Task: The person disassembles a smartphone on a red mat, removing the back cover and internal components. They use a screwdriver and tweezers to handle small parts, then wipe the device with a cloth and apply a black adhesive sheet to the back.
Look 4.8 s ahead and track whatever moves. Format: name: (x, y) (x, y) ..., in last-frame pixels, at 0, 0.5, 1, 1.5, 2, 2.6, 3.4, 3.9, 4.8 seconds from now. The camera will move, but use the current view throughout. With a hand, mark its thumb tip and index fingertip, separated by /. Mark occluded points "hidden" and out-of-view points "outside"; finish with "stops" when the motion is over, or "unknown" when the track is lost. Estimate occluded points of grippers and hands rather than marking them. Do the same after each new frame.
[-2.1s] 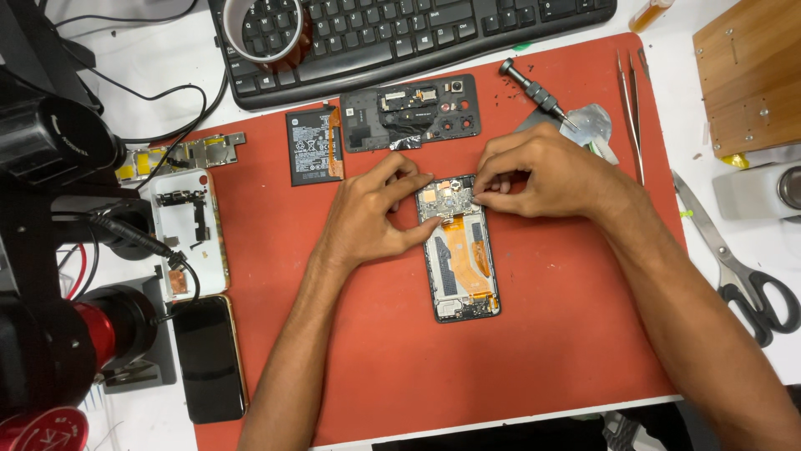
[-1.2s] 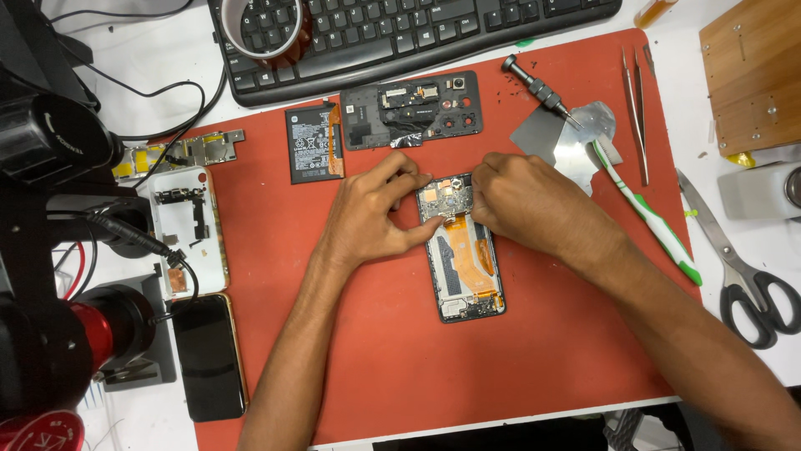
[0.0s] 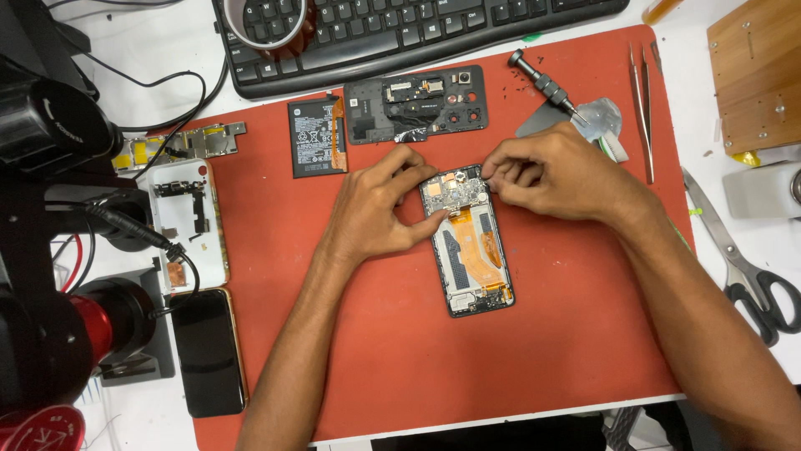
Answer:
opened smartphone chassis: (467, 241) (467, 239) (466, 235) (471, 235) (482, 238) (459, 228) (461, 256) stops
left hand: (441, 214)/(437, 175) (443, 213)/(436, 175) (443, 208)/(445, 172) (442, 281)/(478, 176) (476, 295)/(493, 165) (492, 267)/(438, 205) (425, 193)/(424, 197) (435, 203)/(434, 187) (435, 202)/(435, 204)
right hand: (500, 186)/(494, 180) (499, 189)/(492, 186) (482, 172)/(478, 157) (493, 153)/(482, 152) (486, 147)/(490, 160) (486, 155)/(493, 168) (472, 181)/(465, 179) stops

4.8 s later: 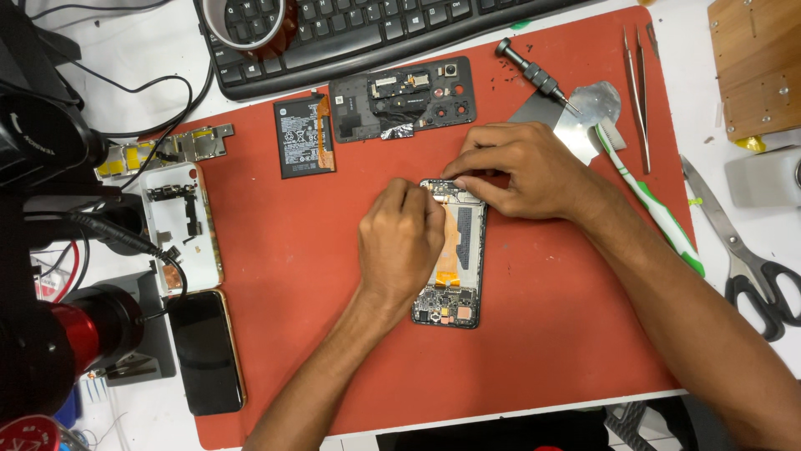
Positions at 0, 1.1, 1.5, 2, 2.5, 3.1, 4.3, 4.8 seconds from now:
left hand: (421, 199)/(422, 201) (417, 193)/(416, 181) (426, 193)/(430, 175) (432, 192)/(435, 186) (427, 190)/(430, 195) (427, 191)/(429, 192) (414, 179)/(418, 179) (420, 202)/(435, 193)

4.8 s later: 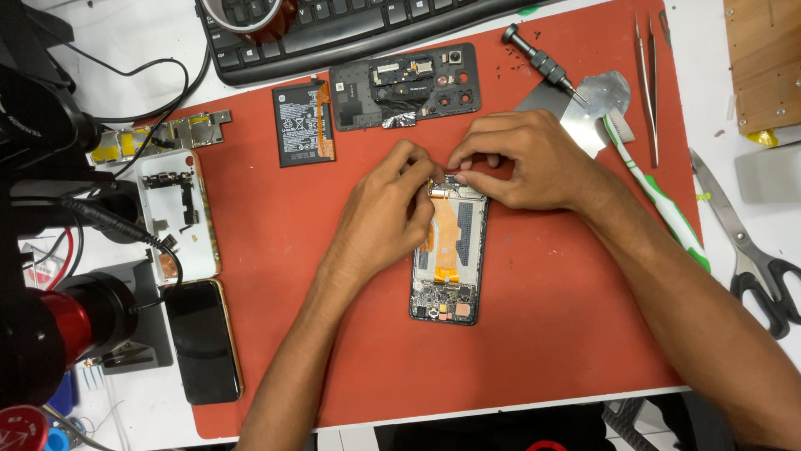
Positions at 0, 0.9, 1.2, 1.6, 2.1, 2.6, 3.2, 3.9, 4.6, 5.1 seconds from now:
left hand: (423, 193)/(438, 184) (428, 207)/(437, 170) (429, 201)/(441, 170) (427, 199)/(435, 178) (429, 198)/(433, 189) stops
right hand: (456, 176)/(455, 167) (457, 178)/(456, 171) (458, 183)/(458, 171) (455, 182)/(459, 171) (460, 166)/(458, 164) (459, 174)/(459, 166) (459, 174)/(456, 167) (457, 174)/(456, 167) (456, 175)/(457, 171) (449, 192)/(451, 190)

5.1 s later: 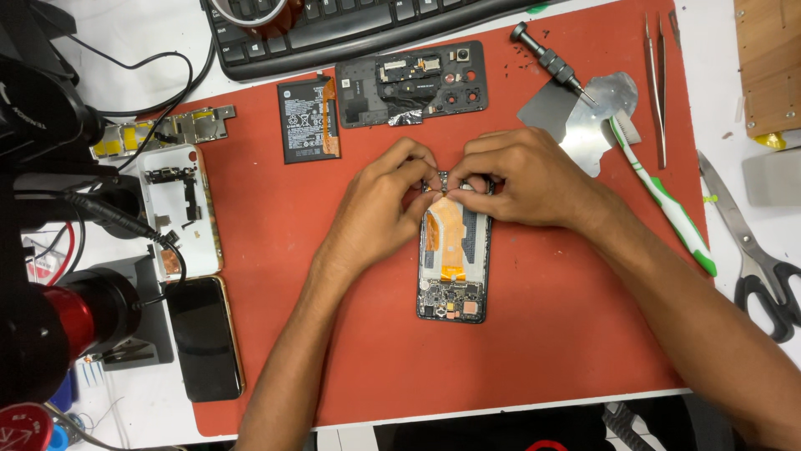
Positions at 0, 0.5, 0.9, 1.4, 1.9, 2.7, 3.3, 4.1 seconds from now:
left hand: (432, 198)/(433, 191) (432, 197)/(432, 189) (431, 196)/(434, 190) (434, 204)/(431, 197) (434, 201)/(438, 190) (435, 200)/(451, 178) (432, 200)/(454, 187) (492, 201)/(413, 181)
right hand: (455, 191)/(457, 189) (459, 194)/(463, 190) (459, 192)/(462, 190) (456, 192)/(467, 190) (458, 198)/(474, 193) (461, 196)/(468, 195) (493, 128)/(500, 130) (580, 167)/(618, 80)

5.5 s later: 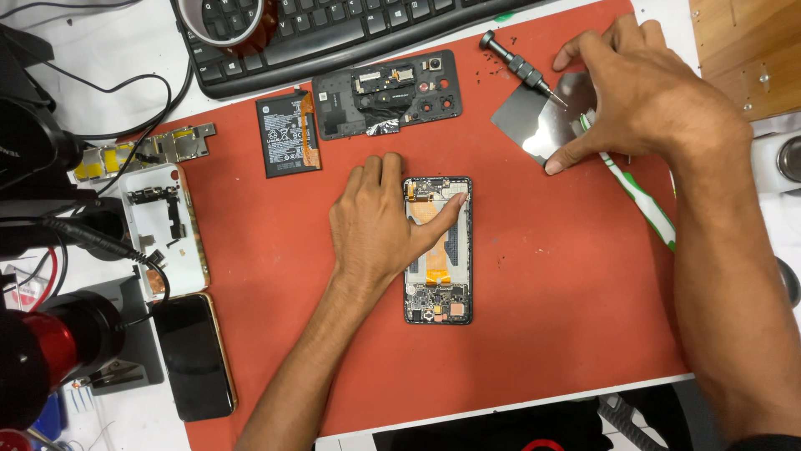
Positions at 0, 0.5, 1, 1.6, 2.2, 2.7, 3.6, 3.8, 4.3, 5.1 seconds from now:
thin shiny metal pry sheet: (566, 119) (566, 115) (575, 93) (575, 93) (591, 82) (617, 74) (618, 61) (589, 37) (635, 16) (630, 34)
precision screwdriver: (519, 66) (519, 66) (519, 66) (519, 66) (519, 66) (519, 66) (519, 66) (528, 47) (575, 20) (572, 67)
metal tweezers: (613, 89) (613, 89) (613, 89) (632, 103) (646, 123) (652, 86) stops
left hand: (460, 195)/(398, 180) (460, 195)/(398, 180) (460, 196)/(399, 177) (463, 195)/(398, 176) (461, 192)/(398, 174) (458, 191)/(397, 174) (456, 189)/(397, 177) (455, 189)/(398, 175) (454, 189)/(398, 175) (447, 183)/(392, 171)
right hand: (552, 179)/(561, 73) (552, 170)/(569, 89) (613, 62)/(594, 51) (587, 117)/(578, 55) (590, 116)/(612, 54) (614, 83)/(634, 39) (581, 46)/(575, 58) (536, 74)/(566, 23) (595, 30)/(598, 29) (561, 53)/(596, 70)

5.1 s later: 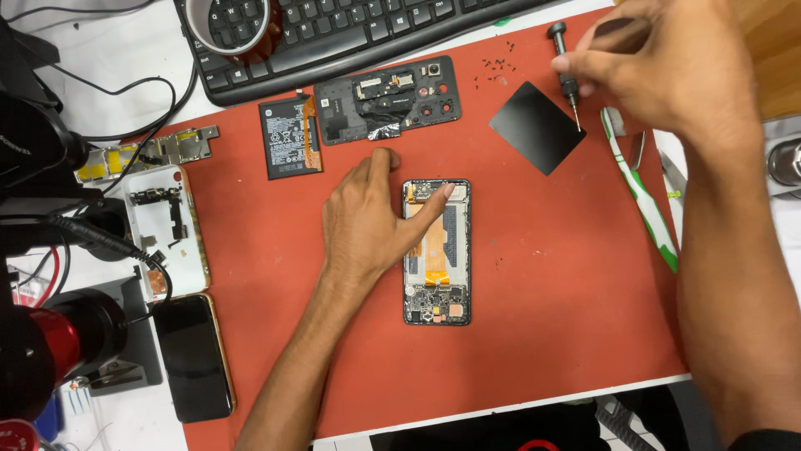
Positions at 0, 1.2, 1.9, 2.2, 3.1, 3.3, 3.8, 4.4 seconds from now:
opened smartphone chassis: (437, 252) (385, 197) (363, 197) stops
thin shiny metal pry sheet: (622, 44) (485, 116) (460, 151) stops
left hand: (446, 187)/(392, 175) (426, 219)/(405, 134) (420, 195)/(385, 147) (429, 196)/(383, 141) (425, 199)/(391, 146) (443, 204)/(391, 143) (431, 201)/(390, 143) (437, 204)/(390, 144)
right hand: (556, 61)/(590, 78) (458, 124)/(460, 114) (418, 161)/(424, 177) (419, 165)/(428, 185) (423, 173)/(436, 186) (426, 170)/(435, 184) (423, 167)/(444, 188) (422, 169)/(446, 188)

